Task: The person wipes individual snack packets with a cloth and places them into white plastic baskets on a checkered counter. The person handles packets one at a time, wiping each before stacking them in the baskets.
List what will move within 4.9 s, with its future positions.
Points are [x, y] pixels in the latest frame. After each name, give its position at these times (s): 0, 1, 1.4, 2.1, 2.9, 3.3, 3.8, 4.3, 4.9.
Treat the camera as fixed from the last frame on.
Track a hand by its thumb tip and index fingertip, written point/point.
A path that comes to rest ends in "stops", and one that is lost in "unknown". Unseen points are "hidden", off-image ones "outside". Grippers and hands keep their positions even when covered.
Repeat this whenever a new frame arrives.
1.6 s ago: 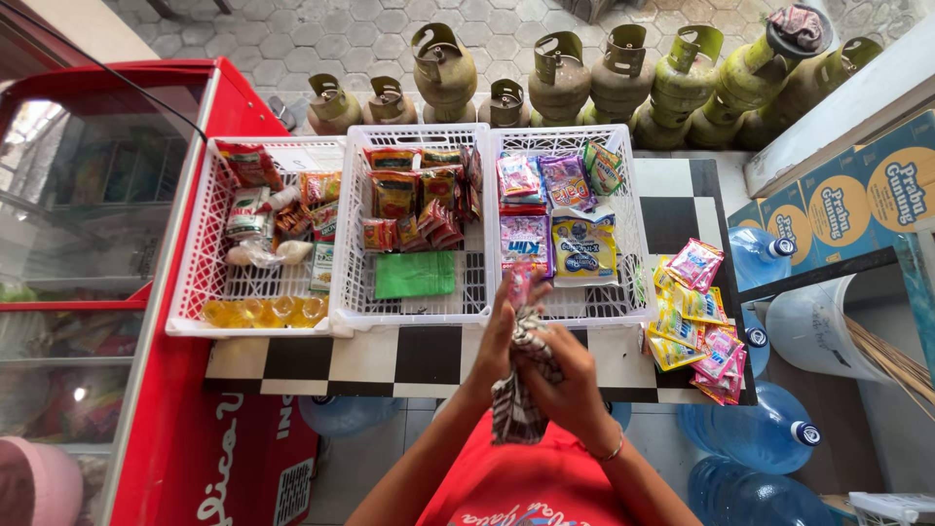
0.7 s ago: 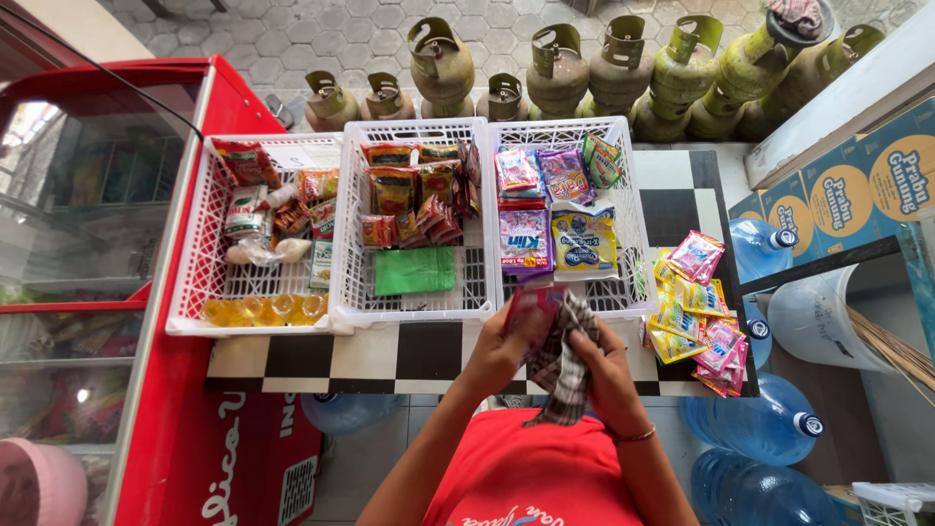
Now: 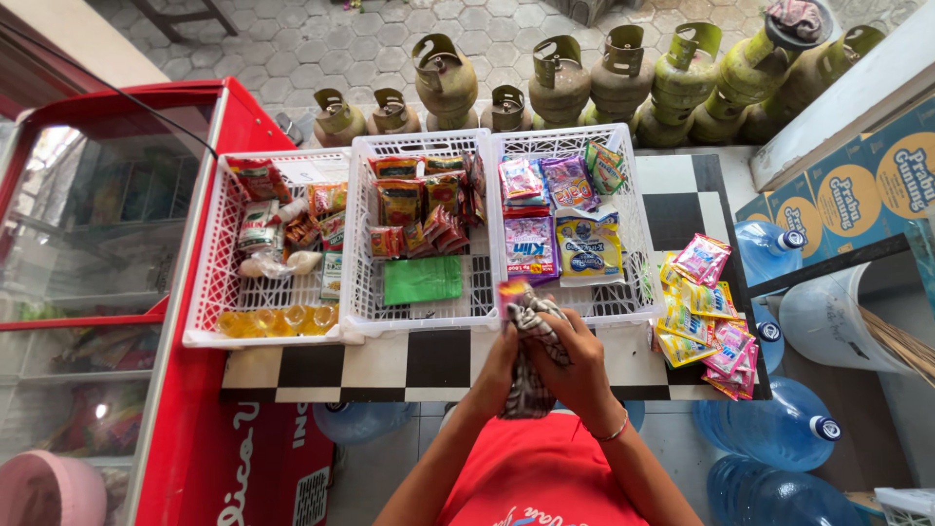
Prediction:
black and white checked cloth: [532, 358] [544, 400] [544, 400] [544, 400] [544, 400] [544, 400] [544, 400] [544, 400] [556, 371]
pink Klin sachet: [514, 304] [507, 327] [519, 292] [532, 207] [530, 171] stops
pink Klin sachet: [701, 260] [701, 260] [701, 260] [701, 260] [701, 260] [725, 254] [724, 262] [571, 349] [493, 342]
left hand: [507, 326]/[540, 307] [485, 310]/[500, 309] [497, 275]/[502, 269] [521, 201]/[524, 203] [514, 225]/[513, 222] [585, 276]/[587, 273] [639, 326]/[644, 318] [574, 328]/[590, 330] [474, 324]/[497, 314]
right hand: [533, 341]/[539, 314] [544, 338]/[523, 333] [540, 297]/[535, 294] [544, 193]/[543, 187] [553, 204]/[562, 190] [720, 263]/[740, 269] [731, 277]/[741, 278] [593, 367]/[592, 355] [553, 368]/[532, 345]

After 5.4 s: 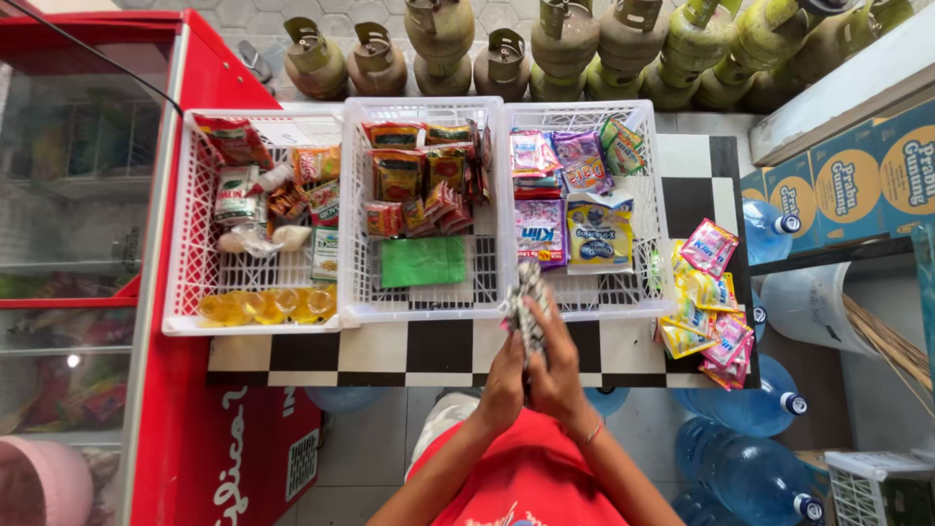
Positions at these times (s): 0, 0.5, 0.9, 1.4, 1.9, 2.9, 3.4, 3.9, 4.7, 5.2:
black and white checked cloth: [527, 310] [518, 318] [503, 419] [490, 386] [431, 400] [415, 317] [432, 359] [430, 367] [492, 385] [469, 339]
pink Klin sachet: [508, 324] [493, 312] [441, 333] [416, 326] [387, 320] [398, 296] [403, 286] [408, 308] [448, 354] [429, 399]
left hand: [514, 339]/[537, 323] [495, 359]/[498, 325] [407, 324]/[436, 318] [426, 365]/[457, 313] [371, 339]/[385, 285] [427, 332]/[447, 329] [385, 311]/[393, 265] [385, 335]/[392, 280] [439, 345]/[424, 305] [428, 450]/[431, 347]
right hand: [538, 345]/[533, 300] [509, 352]/[513, 313] [502, 394]/[493, 367] [490, 399]/[490, 361] [435, 421]/[420, 391] [422, 369]/[413, 326] [425, 380]/[419, 357] [417, 387]/[412, 364] [482, 366]/[471, 351] [459, 365]/[463, 354]

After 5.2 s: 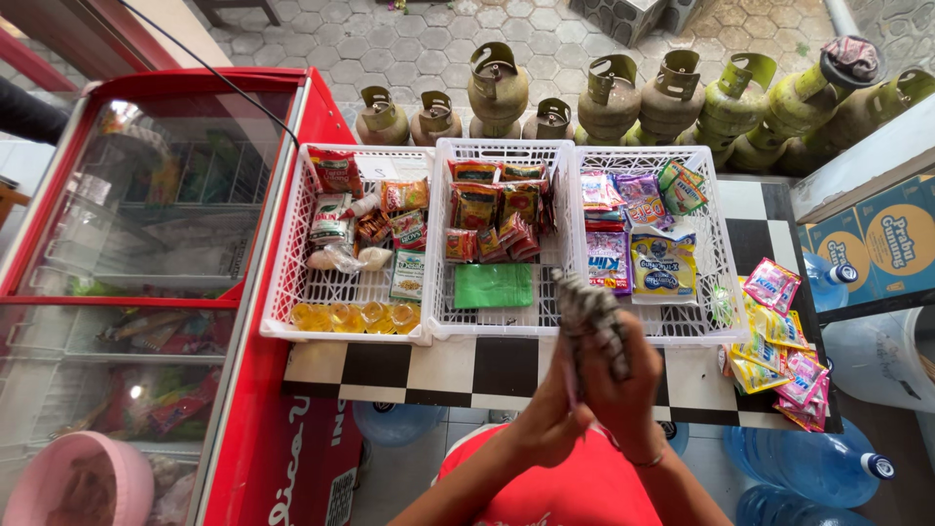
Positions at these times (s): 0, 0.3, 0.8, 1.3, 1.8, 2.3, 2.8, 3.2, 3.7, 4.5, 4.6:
black and white checked cloth: [590, 329] [551, 381] [547, 376] [499, 392] [586, 374] [612, 382] stops
pink Klin sachet: [570, 368] [542, 315] [550, 313] [490, 295] [531, 329] [564, 317] [631, 293] [636, 237] [596, 192] [609, 191] [609, 191]
pink Klin sachet: [771, 285] [771, 285] [771, 285] [771, 285] [771, 285] [771, 285] [771, 285] [771, 285] [771, 285] [791, 285] [785, 291]
left hand: [582, 406]/[578, 317] [520, 352]/[521, 276] [517, 332]/[545, 277] [489, 315]/[486, 266] [515, 329]/[505, 290] [550, 311]/[567, 299] [623, 278]/[642, 282] [632, 269]/[617, 252] [625, 242]/[608, 231] [718, 289]/[715, 286] [738, 293]/[735, 292]
right hand: [589, 345]/[594, 334] [550, 389]/[550, 377] [546, 382]/[548, 367] [520, 413]/[516, 388] [570, 391]/[568, 364] [574, 362]/[571, 336] [648, 331]/[642, 322] [656, 270]/[650, 266] [610, 208]/[605, 208] [786, 289]/[808, 294] [769, 296]/[797, 306]

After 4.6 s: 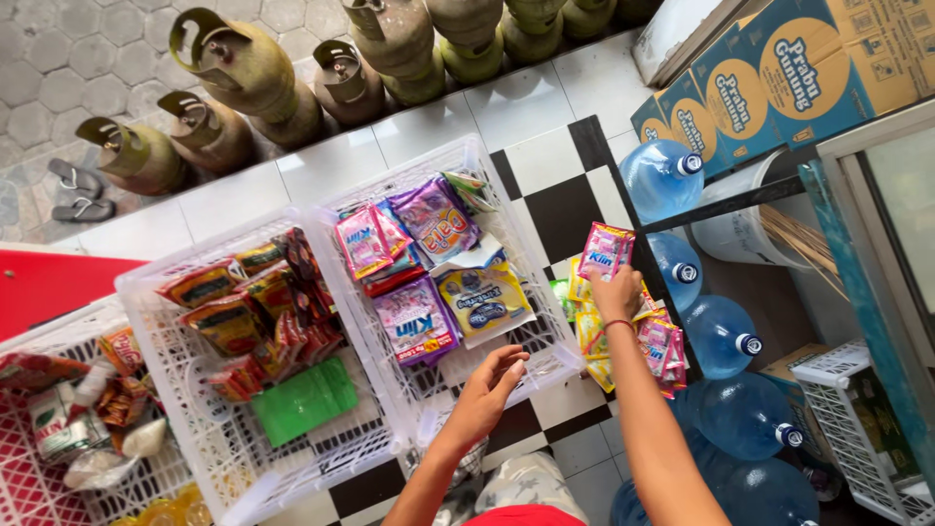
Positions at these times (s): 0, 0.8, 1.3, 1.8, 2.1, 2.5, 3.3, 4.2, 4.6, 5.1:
black and white checked cloth: [465, 465] [465, 465] [465, 465] [427, 480] outside outside outside outside outside outside
pink Klin sachet: [605, 253] [584, 384] outside outside outside outside outside outside outside outside
left hand: [518, 367]/[523, 350] [454, 446]/[450, 418] outside outside outside outside outside outside outside outside
right hand: [590, 270]/[618, 269] [608, 390]/[609, 375] [447, 472]/[438, 471] [422, 500]/[410, 479] outside outside outside outside outside outside

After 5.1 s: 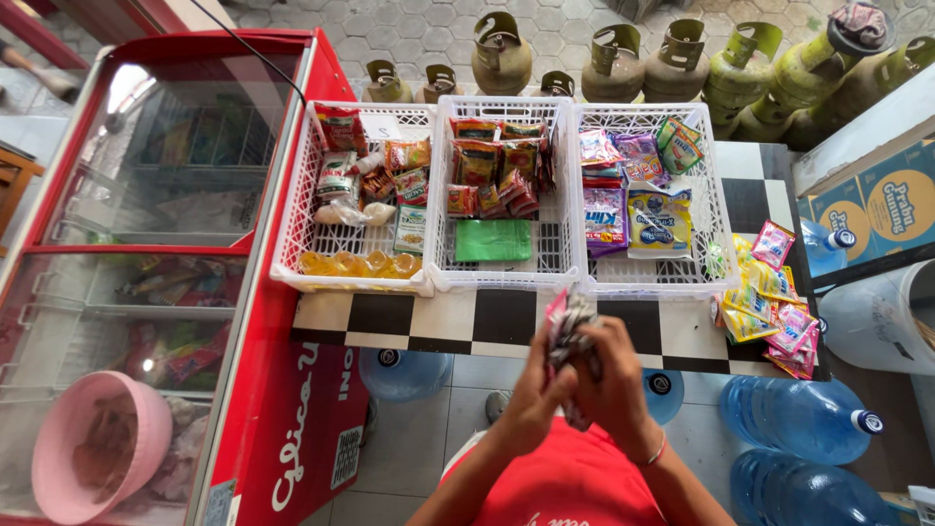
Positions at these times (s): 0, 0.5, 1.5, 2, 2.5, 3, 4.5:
black and white checked cloth: [574, 343] [590, 338] [564, 352] [603, 331] [562, 397] [556, 375] [527, 360]
pink Klin sachet: [557, 314] [573, 307] [541, 309] [570, 368] [552, 329] [539, 315] [500, 303]
left hand: [570, 373]/[556, 318] [588, 384]/[578, 328] [545, 349]/[542, 299] [564, 390]/[581, 353] [530, 355]/[538, 318] [509, 344]/[554, 321] [484, 330]/[513, 298]
right hand: [575, 350]/[582, 327] [584, 337]/[594, 311] [559, 360]/[570, 338] [601, 310]/[597, 299] [558, 373]/[564, 351] [546, 368]/[553, 343] [533, 380]/[524, 347]

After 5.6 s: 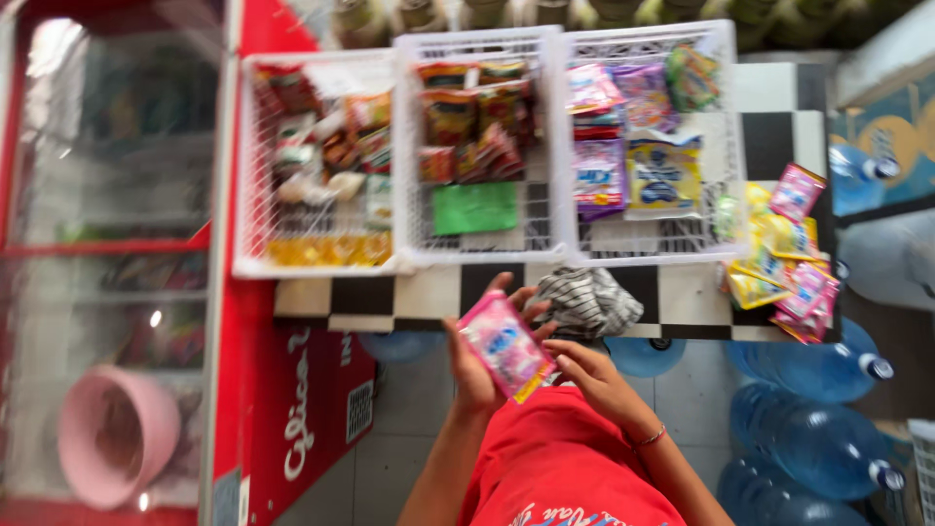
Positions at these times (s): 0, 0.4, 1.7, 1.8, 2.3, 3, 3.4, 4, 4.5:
black and white checked cloth: [589, 302] [589, 302] [589, 302] [589, 302] [589, 302] [583, 320] [520, 366] [535, 411] [525, 389]
pink Klin sachet: [504, 345] [598, 272] [595, 105] stops
pink Klin sachet: [796, 191] [796, 191] [818, 210] [816, 212] [712, 291] [486, 364] [495, 366] [511, 369] [510, 367]
left hand: [447, 322]/[508, 279] [564, 206]/[595, 207] [632, 136]/[621, 103] [632, 141]/[624, 109] [653, 306]/[653, 275] [484, 354]/[491, 327] [492, 358]/[502, 324] [501, 399]/[508, 339] [512, 399]/[508, 347]
right hand: [563, 359]/[547, 346] [621, 274]/[607, 270] [794, 223]/[830, 229] [798, 222]/[828, 222] [703, 308]/[709, 295] [557, 338]/[569, 300] [539, 395]/[526, 361] [522, 421]/[524, 400] [522, 416]/[523, 394]

